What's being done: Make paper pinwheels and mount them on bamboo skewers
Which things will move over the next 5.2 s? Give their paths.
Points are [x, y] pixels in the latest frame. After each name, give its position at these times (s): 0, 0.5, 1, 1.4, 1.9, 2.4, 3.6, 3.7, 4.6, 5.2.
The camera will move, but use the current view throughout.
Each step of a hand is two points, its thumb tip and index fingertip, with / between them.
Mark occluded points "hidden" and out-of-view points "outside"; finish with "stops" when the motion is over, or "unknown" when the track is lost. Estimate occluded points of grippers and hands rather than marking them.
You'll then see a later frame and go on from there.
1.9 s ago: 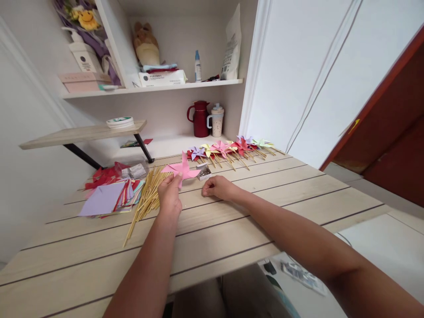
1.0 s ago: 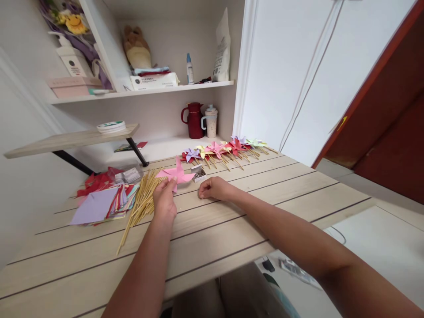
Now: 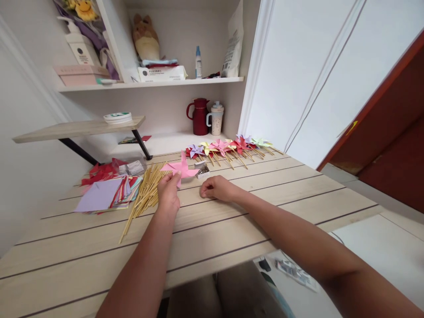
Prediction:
pink paper pinwheel: [182, 169] [183, 170] [183, 170] [184, 170] [185, 170] [185, 170] [196, 168] [195, 168] [199, 166] [199, 165]
left hand: [183, 172]/[177, 176] [186, 171]/[180, 175] [185, 172]/[180, 174] [186, 172]/[180, 175] [187, 172]/[182, 175] [187, 172]/[182, 175] [197, 172]/[194, 174] [197, 171]/[193, 174] [200, 170]/[196, 172] [201, 170]/[196, 172]
right hand: [205, 197]/[203, 198] [206, 200]/[204, 199] [212, 199]/[207, 198] [214, 208]/[208, 204] [214, 209]/[211, 205] [214, 209]/[211, 204] [204, 173]/[205, 175] [203, 173]/[205, 175] stops

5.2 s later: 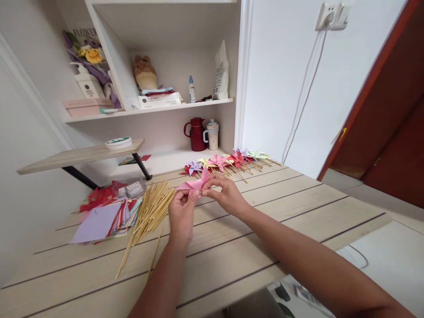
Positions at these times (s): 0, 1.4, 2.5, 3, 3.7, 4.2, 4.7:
pink paper pinwheel: [198, 185] [196, 186] [183, 189] [198, 191] [203, 192] stops
left hand: [200, 190]/[196, 192] [197, 191]/[197, 192] [185, 192]/[180, 197] [199, 193]/[197, 197] [204, 194]/[201, 195] [205, 194]/[202, 190] [203, 194]/[201, 193]
right hand: [200, 191]/[204, 194] [201, 192]/[203, 194] [203, 216]/[201, 215] [203, 191]/[201, 178] [203, 193]/[204, 194] stops

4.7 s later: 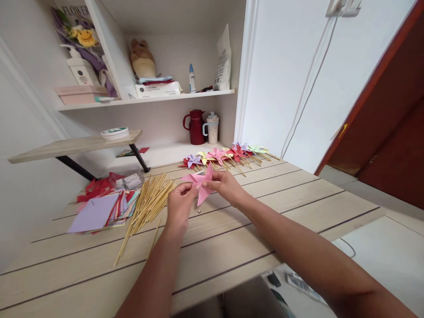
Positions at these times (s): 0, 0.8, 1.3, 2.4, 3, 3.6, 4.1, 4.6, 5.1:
pink paper pinwheel: [202, 183] [191, 183] [182, 181] [188, 180] [195, 179] [196, 179] [197, 180] [194, 179] [188, 179]
left hand: [201, 186]/[199, 186] [188, 185]/[187, 184] [181, 185]/[180, 185] [187, 183]/[186, 183] [195, 182]/[192, 183] [198, 183]/[196, 184] [199, 182]/[194, 182] [196, 182]/[192, 183] [188, 181]/[184, 182]
right hand: [201, 184]/[201, 184] [208, 172]/[210, 171] [201, 213]/[199, 209] [200, 188]/[202, 189] [201, 184]/[202, 184] [200, 185]/[202, 187] [200, 184]/[202, 186] [200, 185]/[203, 187] [204, 178]/[208, 181]

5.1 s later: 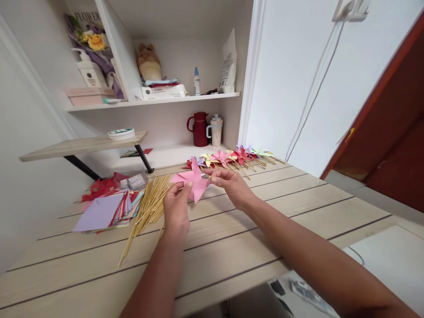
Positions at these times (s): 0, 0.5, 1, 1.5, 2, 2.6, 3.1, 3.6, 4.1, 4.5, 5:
pink paper pinwheel: [193, 180] [187, 182] [194, 184] [189, 182] [194, 181] [195, 180] [199, 181] [201, 181] [198, 182] [202, 181] [204, 180]
left hand: [193, 182]/[189, 183] [188, 183]/[181, 186] [195, 185]/[189, 187] [189, 182]/[183, 185] [196, 184]/[190, 187] [197, 184]/[193, 185] [201, 185]/[198, 186] [202, 185]/[200, 185] [197, 185]/[195, 185] [202, 185]/[201, 187] [204, 186]/[203, 187]
right hand: [210, 180]/[213, 183] [209, 217]/[207, 217] [205, 202]/[207, 203] [203, 194]/[197, 189] [201, 190]/[200, 191] [200, 186]/[203, 189] [202, 185]/[206, 188] [203, 187]/[208, 189] [208, 177]/[211, 165] [203, 188]/[204, 182] [205, 186]/[207, 187]

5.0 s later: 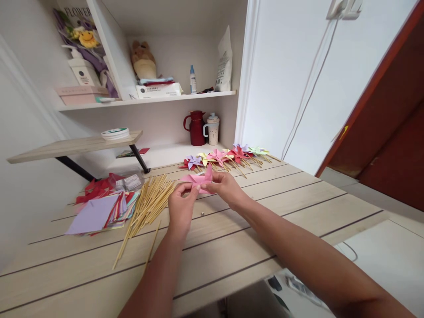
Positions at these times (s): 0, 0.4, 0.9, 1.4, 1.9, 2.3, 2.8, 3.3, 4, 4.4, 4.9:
pink paper pinwheel: [200, 180] [203, 180] [201, 180] [196, 180] [188, 182] [189, 181] [186, 181] [185, 181] [197, 183] stops
left hand: [200, 186]/[198, 186] [201, 187]/[198, 183] [200, 186]/[200, 186] [195, 186]/[193, 186] [187, 186]/[185, 187] [188, 186]/[187, 189] [186, 185]/[184, 195] [185, 186]/[183, 195] [197, 187]/[197, 190] stops
right hand: [201, 186]/[203, 187] [202, 183]/[203, 182] [200, 184]/[203, 186] [201, 181]/[204, 181] [202, 211]/[201, 208] [203, 215]/[203, 210] [204, 218]/[202, 213] [203, 215]/[202, 216] [203, 186]/[206, 187] [200, 188]/[203, 190] [200, 188]/[204, 190]

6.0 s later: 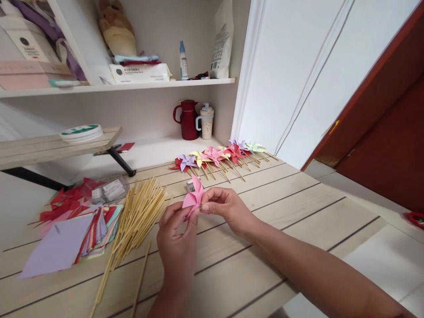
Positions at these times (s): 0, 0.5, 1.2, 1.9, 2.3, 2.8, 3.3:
pink paper pinwheel: [195, 199] [195, 199] [198, 198] [199, 203] [198, 204] [195, 205] [196, 208]
right hand: [200, 209]/[204, 206] [200, 207]/[209, 200] [201, 210]/[198, 189] [201, 211]/[208, 203] [201, 211]/[207, 204] [201, 209]/[206, 203] [201, 208]/[203, 206]

